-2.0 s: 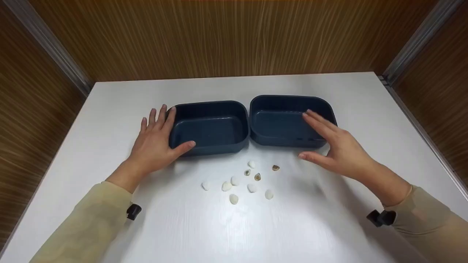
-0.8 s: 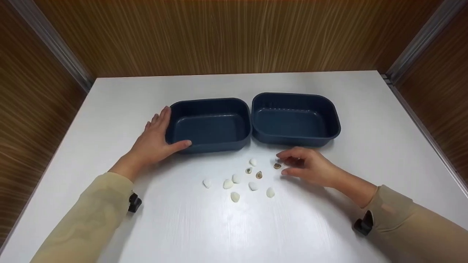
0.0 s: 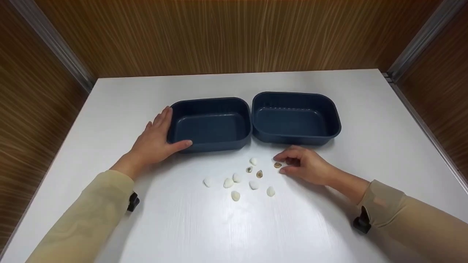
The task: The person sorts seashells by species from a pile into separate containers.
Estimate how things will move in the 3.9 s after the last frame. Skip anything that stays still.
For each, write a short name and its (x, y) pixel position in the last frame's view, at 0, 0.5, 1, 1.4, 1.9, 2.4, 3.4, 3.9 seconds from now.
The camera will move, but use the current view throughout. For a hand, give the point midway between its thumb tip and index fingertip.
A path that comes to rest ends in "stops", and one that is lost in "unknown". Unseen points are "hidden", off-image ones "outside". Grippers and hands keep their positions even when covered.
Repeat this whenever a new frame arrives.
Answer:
small brown-and-white seashell: (278, 165) (278, 166) (278, 166) (277, 165) (276, 166) (257, 151) (213, 124) (213, 131)
right hand: (281, 164) (282, 165) (282, 165) (282, 165) (281, 164) (262, 150) (218, 122) (226, 120)

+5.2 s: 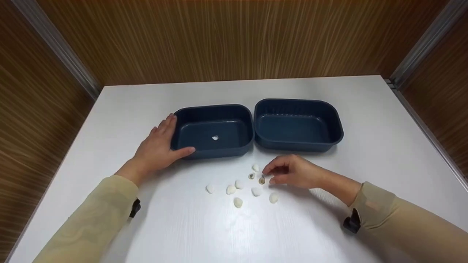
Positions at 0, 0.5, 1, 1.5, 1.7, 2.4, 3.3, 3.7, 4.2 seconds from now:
small brown-and-white seashell: (262, 180) (262, 180) (262, 180) (262, 180) (262, 180) (263, 180) (265, 178) (268, 176) (268, 170)

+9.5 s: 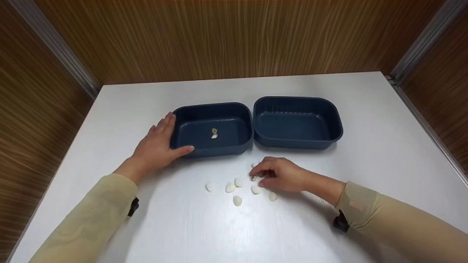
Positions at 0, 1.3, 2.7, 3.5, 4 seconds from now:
small brown-and-white seashell: (253, 178) (255, 181) (258, 178) (262, 173) (251, 145)
right hand: (259, 179) (259, 181) (260, 179) (267, 172) (256, 145)

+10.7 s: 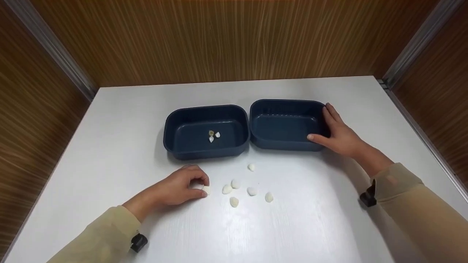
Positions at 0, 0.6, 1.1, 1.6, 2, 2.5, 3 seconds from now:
white clam shell: (206, 191) (208, 187) (206, 186) (204, 181) (212, 166) (236, 139) (260, 123)
left hand: (211, 188) (213, 186) (212, 188) (211, 183) (219, 166) (243, 141) (267, 124)

